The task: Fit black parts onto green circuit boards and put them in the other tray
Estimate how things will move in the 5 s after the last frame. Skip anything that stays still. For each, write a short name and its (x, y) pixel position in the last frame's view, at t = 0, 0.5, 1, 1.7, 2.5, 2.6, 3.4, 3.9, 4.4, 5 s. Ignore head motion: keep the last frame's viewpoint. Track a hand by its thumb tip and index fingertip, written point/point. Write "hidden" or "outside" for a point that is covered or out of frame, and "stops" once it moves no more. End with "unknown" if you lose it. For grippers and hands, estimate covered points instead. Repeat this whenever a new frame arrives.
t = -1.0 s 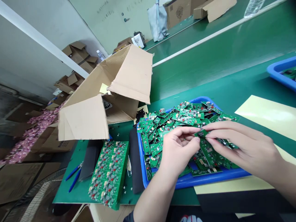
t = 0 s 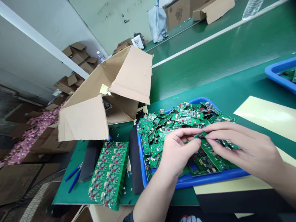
small green circuit board: (201, 136) (201, 134) (203, 133) (202, 131) (204, 132) (211, 142) (213, 141) (210, 142) (204, 138) (203, 140)
black foam strip: (206, 134) (204, 133) (207, 130) (212, 126) (216, 127) (221, 130) (214, 132) (222, 134) (219, 147) (213, 145)
left hand: (204, 142)/(204, 132) (202, 140)/(205, 132) (201, 139)/(207, 134) (204, 139)/(201, 130) (211, 141)/(204, 131) (221, 154)/(209, 130) (221, 153)/(219, 139) (221, 150)/(213, 136) (203, 139)/(206, 135) (210, 144)/(202, 137)
right hand: (211, 138)/(208, 142) (209, 138)/(205, 139) (214, 134)/(201, 131) (206, 141)/(197, 119) (209, 141)/(199, 120) (214, 147)/(201, 119) (215, 136)/(216, 142) (219, 144)/(219, 152) (223, 143)/(206, 136) (216, 146)/(223, 146)

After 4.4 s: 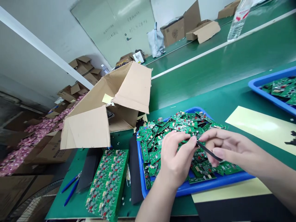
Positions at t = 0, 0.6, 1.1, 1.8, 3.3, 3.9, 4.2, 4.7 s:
small green circuit board: (196, 144) (196, 147) (201, 153) (207, 156) (204, 153) (209, 173) (202, 157) (202, 147)
black foam strip: (209, 152) (204, 151) (205, 153) (210, 153) (206, 141) (205, 154) (202, 144) (203, 146)
left hand: (196, 145)/(197, 142) (201, 150)/(194, 144) (208, 157)/(199, 151) (218, 170)/(211, 151) (211, 159)/(208, 145) (210, 163)/(203, 152) (216, 162)/(200, 149) (200, 147)/(199, 143)
right hand: (212, 149)/(199, 143) (206, 151)/(213, 152) (208, 154)/(214, 153) (215, 153)/(213, 158) (213, 143)/(207, 146) (214, 146)/(205, 151) (215, 148)/(203, 146) (205, 149)/(207, 155)

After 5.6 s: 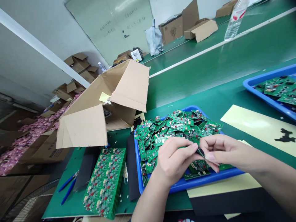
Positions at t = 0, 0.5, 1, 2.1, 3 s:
small green circuit board: (201, 154) (203, 155) (200, 155) (202, 166) (202, 167)
black foam strip: (201, 151) (202, 151) (198, 142) (201, 149) (200, 148)
left hand: (200, 154)/(199, 150) (205, 158)/(202, 151) (205, 149)/(199, 139) (202, 153)/(202, 144) (200, 152)/(201, 145)
right hand: (202, 158)/(209, 161) (200, 159)/(208, 162) (201, 145)/(201, 153) (206, 149)/(203, 150) (201, 150)/(195, 144)

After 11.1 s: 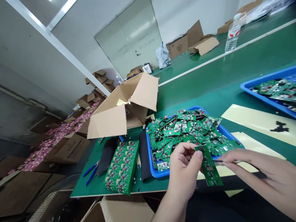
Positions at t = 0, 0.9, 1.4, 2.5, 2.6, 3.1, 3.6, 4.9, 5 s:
small green circuit board: (209, 165) (218, 172) (218, 171) (214, 176) (214, 176) (213, 172) (214, 176) (201, 159) (204, 162)
black foam strip: hidden (242, 163) (235, 158) (219, 157) (219, 158) (234, 158) (227, 168) (226, 167) (227, 169)
left hand: (205, 150)/(198, 151) (220, 159)/(214, 152) (218, 156)/(214, 152) (220, 158)/(213, 169) (219, 157)/(211, 168) (214, 159)/(213, 166) (230, 188)/(217, 163) (206, 163)/(198, 158) (207, 164)/(201, 160)

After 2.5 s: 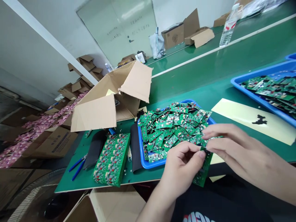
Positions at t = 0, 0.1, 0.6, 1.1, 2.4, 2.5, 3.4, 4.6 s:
small green circuit board: (203, 167) (203, 167) (202, 163) (203, 167) (192, 151) (195, 155) (200, 160) (205, 170)
black foam strip: (209, 149) (209, 150) (223, 149) (215, 159) (216, 159) (216, 161) (198, 153) (203, 154)
left hand: (210, 150)/(203, 161) (210, 150)/(201, 160) (205, 151)/(203, 158) (218, 179)/(206, 155) (197, 155)/(189, 150) (197, 157)/(192, 153) (206, 166)/(197, 156) (203, 169)/(201, 153)
right hand: (216, 147)/(207, 151) (215, 149)/(204, 142) (207, 152)/(202, 150) (212, 157)/(208, 163) unknown

